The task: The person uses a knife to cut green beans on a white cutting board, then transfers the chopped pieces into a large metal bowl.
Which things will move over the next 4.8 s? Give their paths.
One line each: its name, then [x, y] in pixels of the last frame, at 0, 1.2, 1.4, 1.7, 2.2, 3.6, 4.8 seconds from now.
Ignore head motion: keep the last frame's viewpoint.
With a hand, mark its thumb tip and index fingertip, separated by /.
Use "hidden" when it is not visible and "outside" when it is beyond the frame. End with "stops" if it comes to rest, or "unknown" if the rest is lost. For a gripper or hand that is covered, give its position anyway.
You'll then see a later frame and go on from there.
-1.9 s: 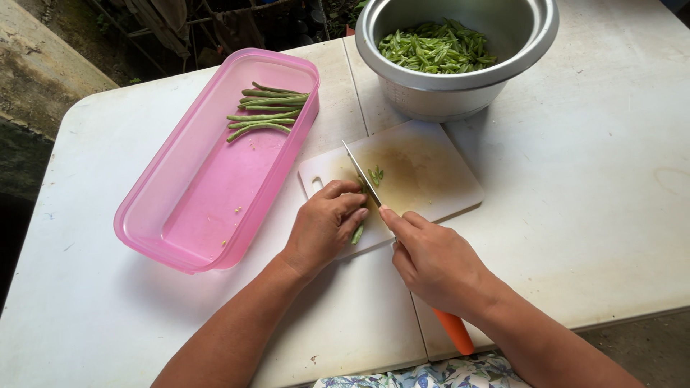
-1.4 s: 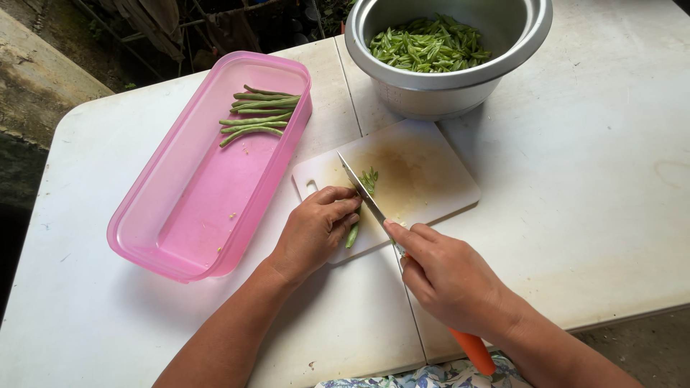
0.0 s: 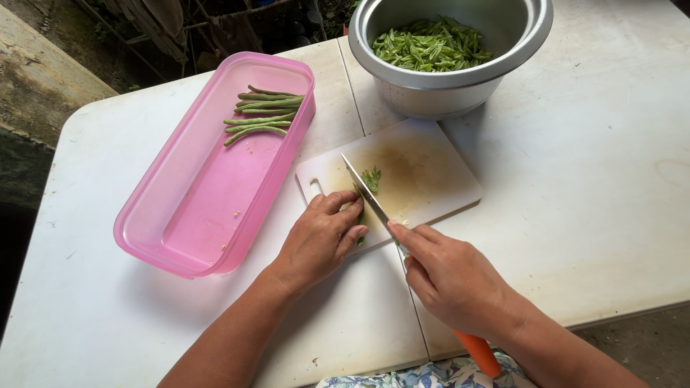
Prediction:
knife with orange handle: [415, 266] [417, 263] [414, 272] [410, 270] [384, 239] [385, 237] [411, 278]
right hand: [411, 262]/[391, 220] [415, 261]/[394, 215] [411, 270]/[390, 227] [404, 269]/[385, 227] [378, 238]/[364, 201] [380, 233]/[366, 197] [410, 281]/[385, 235]

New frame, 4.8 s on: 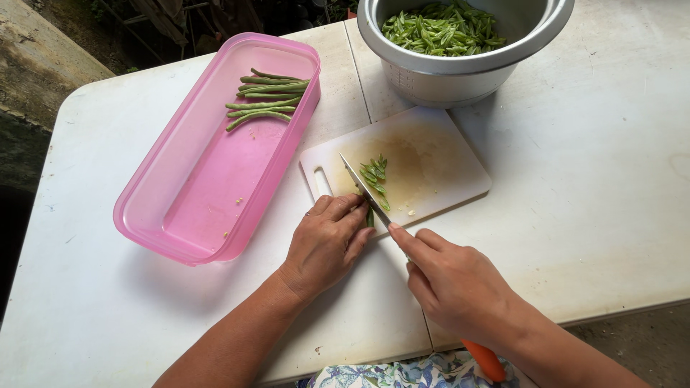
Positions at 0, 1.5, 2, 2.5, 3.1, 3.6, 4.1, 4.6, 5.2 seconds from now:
knife with orange handle: [417, 267] [421, 276] [386, 230] [407, 255] [416, 271] [389, 238] [410, 275] [416, 280] [385, 235]
left hand: [367, 230]/[367, 202] [366, 225]/[366, 205] [366, 228]/[365, 208] [364, 230]/[367, 213] [366, 221]/[364, 213] [365, 220]/[366, 211] [366, 218]/[359, 215] stops
right hand: [416, 270]/[392, 223] [418, 277]/[394, 229] [381, 228]/[367, 189] [404, 252]/[386, 214] [416, 271]/[393, 228] [387, 240]/[373, 199] [407, 274]/[390, 232] [414, 278]/[390, 230] [381, 229]/[365, 193]

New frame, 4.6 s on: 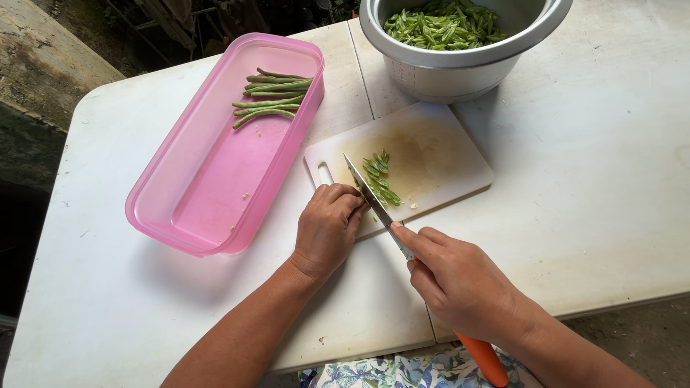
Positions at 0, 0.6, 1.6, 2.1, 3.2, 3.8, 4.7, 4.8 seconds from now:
knife with orange handle: [418, 268] [388, 225] [452, 218] [443, 228] [486, 74] [507, 27] [374, 142] [359, 159]
pile of chopped green bean pieces: [378, 177] [378, 177] [378, 177] [378, 176] outside hidden hidden hidden
left hand: [365, 207]/[362, 203] [364, 208]/[358, 204] [390, 218]/[363, 162] [388, 200]/[367, 153] outside outside [281, 72]/[280, 67] [266, 96]/[266, 94]
right hand: [416, 266]/[392, 220] [383, 220]/[367, 184] [456, 207]/[442, 178] [447, 220]/[425, 198] [499, 47]/[475, 12] outside [373, 127]/[346, 97] [354, 146]/[328, 118]

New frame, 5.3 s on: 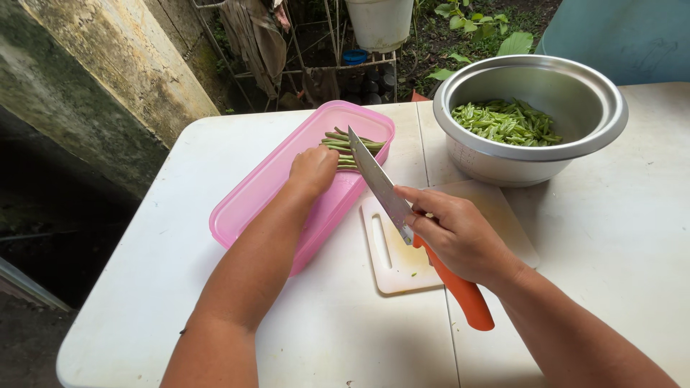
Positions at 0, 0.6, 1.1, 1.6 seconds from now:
knife with orange handle: [415, 231] [479, 213] [480, 273] [477, 272]
curved green bean: hidden [411, 236] [422, 250] [420, 241]
left hand: [327, 162]/[328, 164] [411, 246]/[407, 205] [418, 262]/[424, 217] [417, 258]/[427, 218]
right hand: [411, 219]/[393, 191] [488, 204]/[473, 171] [481, 263]/[467, 233] [479, 264]/[464, 233]

